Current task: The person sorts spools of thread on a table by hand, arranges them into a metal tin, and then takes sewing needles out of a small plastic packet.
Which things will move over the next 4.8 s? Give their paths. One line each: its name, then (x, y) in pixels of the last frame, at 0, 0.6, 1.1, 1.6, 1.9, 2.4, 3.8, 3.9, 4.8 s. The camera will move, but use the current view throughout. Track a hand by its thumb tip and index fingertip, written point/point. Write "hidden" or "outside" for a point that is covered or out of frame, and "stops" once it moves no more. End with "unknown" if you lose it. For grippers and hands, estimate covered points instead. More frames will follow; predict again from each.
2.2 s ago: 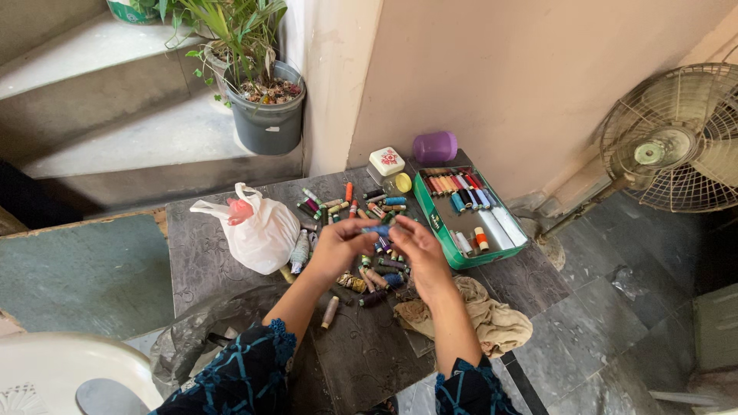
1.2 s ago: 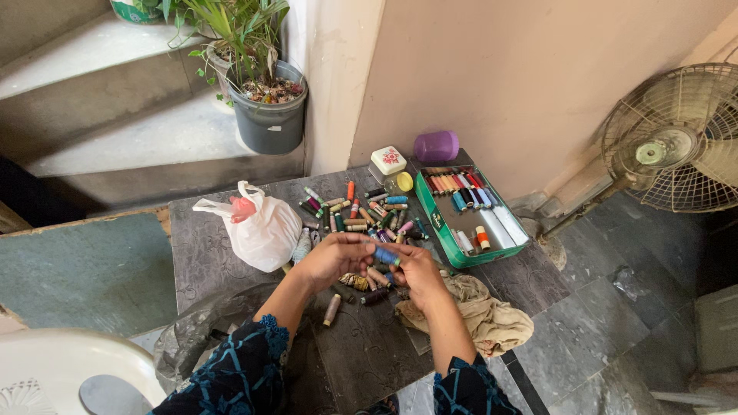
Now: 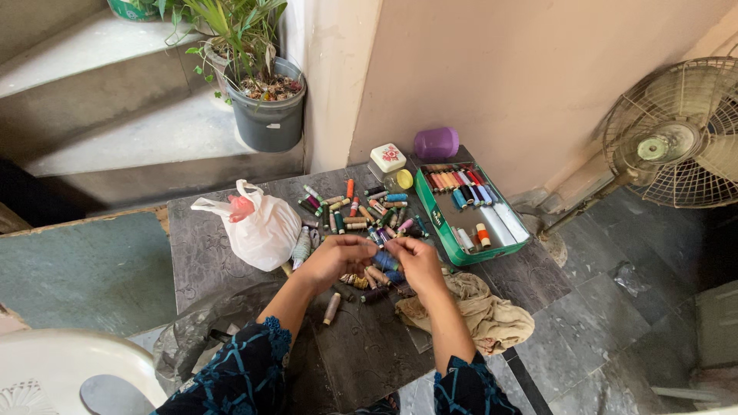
blue thread spool: (386, 261) (385, 240) (391, 257) (392, 272) (406, 262) (426, 246) (472, 224) stops
left hand: (370, 249)/(376, 251) (366, 237)/(370, 238) (370, 252)/(375, 251) (380, 271)/(381, 267) (399, 255)/(390, 267) (428, 236)/(414, 255) (462, 252)/(465, 223) (460, 252)/(464, 222) (437, 268)/(440, 240)
right hand: (390, 246)/(385, 247) (385, 249)/(384, 251) (400, 251)/(393, 248) (397, 263)/(392, 264) (417, 257)/(413, 255) (436, 255)/(436, 251) (471, 237)/(469, 226) stops

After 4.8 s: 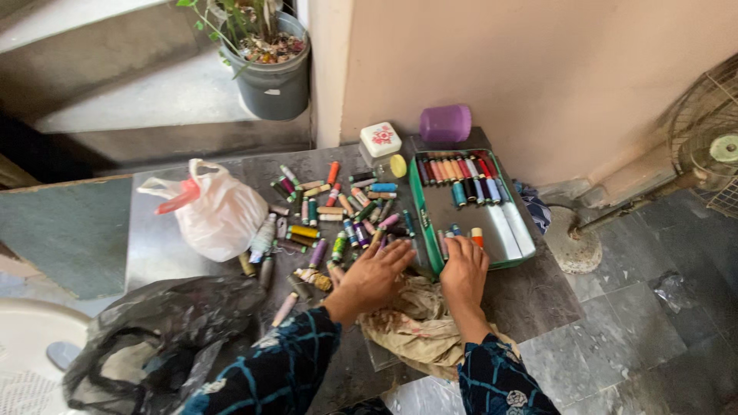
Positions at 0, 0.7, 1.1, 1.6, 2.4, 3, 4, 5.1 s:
blue thread spool: (457, 233) (442, 241) stops
pinkish beige thread spool: (338, 272) (339, 271) (347, 269) (358, 231) (396, 194) (351, 223) (359, 224) (338, 231)
dark purple thread spool: hidden hidden (301, 306) (286, 316) (257, 335) stops
left hand: (402, 284)/(411, 250) (308, 277)/(312, 255) (306, 281)/(313, 249) (325, 257)/(337, 264) (282, 264)/(277, 236) (319, 236)/(332, 219) (298, 228)/(302, 218) (309, 239)/(316, 225)
right hand: (452, 253)/(449, 239) (329, 286)/(342, 263) (339, 282)/(343, 268) (352, 244)/(350, 236) (394, 207)/(383, 197) (346, 232)/(341, 222) (337, 228)/(323, 229) (316, 231)/(318, 221)

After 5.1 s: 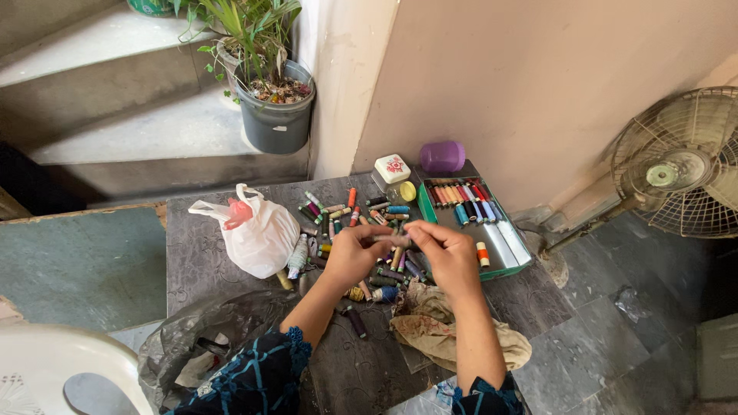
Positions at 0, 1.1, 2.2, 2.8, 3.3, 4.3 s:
pinkish beige thread spool: (394, 240) (373, 232) (376, 264) (387, 262) (385, 276) (372, 255)
left hand: (389, 243)/(389, 231) (370, 234)/(370, 226) (378, 257)/(379, 258) (381, 261)/(386, 261) (381, 264)/(384, 268) (367, 255)/(366, 247)
right hand: (413, 231)/(408, 224) (388, 265)/(383, 268) (423, 250)/(448, 231) (387, 266)/(381, 264) (397, 262)/(394, 261) (386, 256)/(388, 253)

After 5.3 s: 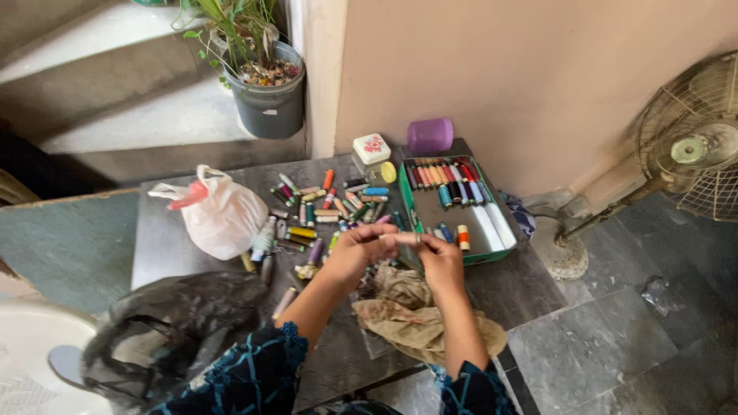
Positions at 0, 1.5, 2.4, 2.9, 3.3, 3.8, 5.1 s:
pinkish beige thread spool: (402, 239) (406, 221) (390, 216) (408, 226) (400, 211) (395, 222) (396, 219)
left hand: (388, 238)/(393, 231) (399, 220)/(402, 216) (383, 216)/(379, 211) (399, 226)/(402, 221) (394, 214)/(393, 207) (390, 223)/(389, 217) (390, 222)/(391, 214)
right hand: (415, 243)/(409, 239) (411, 208)/(408, 206) (399, 222)/(399, 219) (413, 212)/(412, 209) (400, 225)/(401, 221) (406, 214)/(404, 211) (405, 208)/(403, 206)

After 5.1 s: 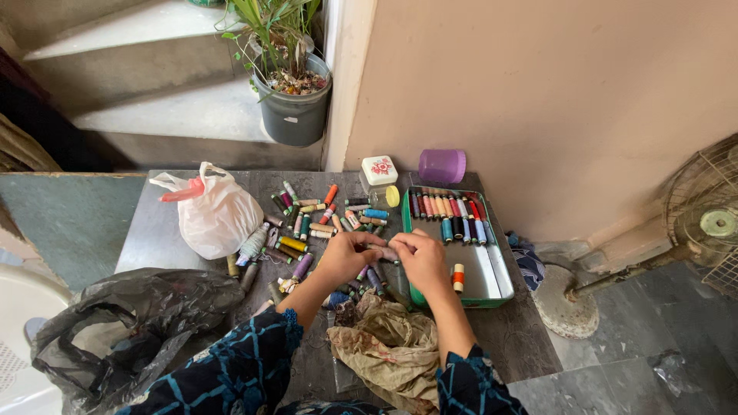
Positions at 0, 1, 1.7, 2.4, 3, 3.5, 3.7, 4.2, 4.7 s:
pinkish beige thread spool: (385, 252) (368, 249) (354, 248) (341, 265) (354, 251) (345, 258) (350, 267) (349, 250) (350, 262)
left hand: (378, 254)/(381, 246) (364, 251)/(363, 240) (338, 249)/(347, 242) (334, 262)/(341, 257) (342, 249)/(348, 246) (342, 260)/(346, 254) (342, 263)/(348, 259) (340, 249)/(347, 243) (344, 262)/(348, 255)
right hand: (395, 243)/(394, 239) (386, 254)/(389, 253) (362, 251)/(360, 244) (348, 261)/(349, 258) (362, 265)/(360, 261) (356, 257)/(359, 254) (362, 261)/(365, 256) (351, 264)/(354, 261) (360, 256)/(365, 251)

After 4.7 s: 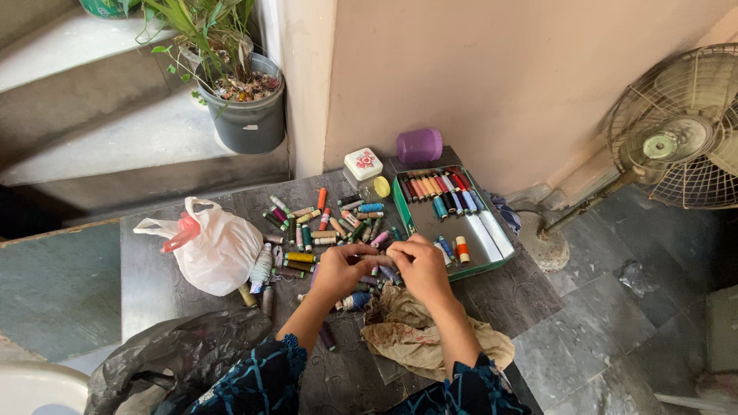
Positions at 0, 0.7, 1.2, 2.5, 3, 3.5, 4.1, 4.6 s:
pinkish beige thread spool: (379, 261) (377, 243) (374, 253) (372, 251) (381, 257) (433, 251) (435, 256) (435, 257)
left hand: (374, 262)/(373, 254) (369, 245)/(371, 236) (370, 254)/(367, 247) (368, 246)/(373, 247) (382, 262)/(384, 249) (424, 268)/(429, 231) (416, 276)/(431, 244) (420, 274)/(432, 240)
right hand: (390, 253)/(391, 247) (382, 253)/(383, 249) (383, 251)/(384, 246) (377, 261)/(376, 242) (388, 267)/(390, 253) (444, 242)/(451, 239) stops

